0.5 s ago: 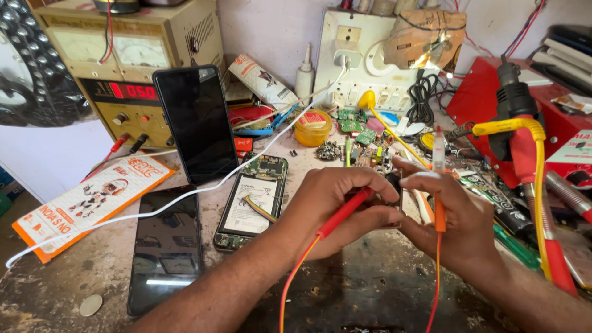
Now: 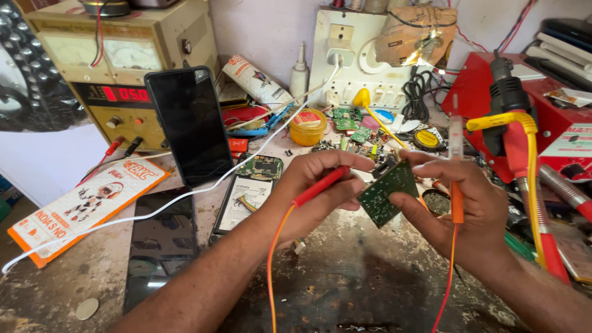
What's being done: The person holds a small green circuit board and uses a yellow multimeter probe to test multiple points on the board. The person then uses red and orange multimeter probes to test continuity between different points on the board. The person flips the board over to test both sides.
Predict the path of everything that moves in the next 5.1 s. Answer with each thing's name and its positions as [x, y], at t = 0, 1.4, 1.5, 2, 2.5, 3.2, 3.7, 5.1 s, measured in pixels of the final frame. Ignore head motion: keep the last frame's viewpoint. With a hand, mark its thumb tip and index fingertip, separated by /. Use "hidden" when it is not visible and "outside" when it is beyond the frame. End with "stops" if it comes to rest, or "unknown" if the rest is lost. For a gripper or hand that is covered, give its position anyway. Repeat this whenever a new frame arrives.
small green circuit board: [388, 192] [386, 229] stops
orange test probe with clear tip: [456, 176] [409, 187] [439, 184] [423, 202] [423, 211] [421, 211] [421, 213] [420, 203]
left hand: [359, 187]/[369, 171] [350, 192]/[341, 192] [353, 197]/[346, 199] [349, 203]/[346, 208] [352, 205]/[347, 211] [355, 207]/[350, 211] [358, 205]/[349, 213] [355, 210]/[349, 214]
right hand: [395, 199]/[420, 170] [386, 186]/[379, 172] [411, 174]/[393, 158] [402, 215]/[399, 202] [400, 223]/[398, 214] [400, 225]/[397, 214] [399, 226]/[398, 220] [399, 216]/[399, 208]

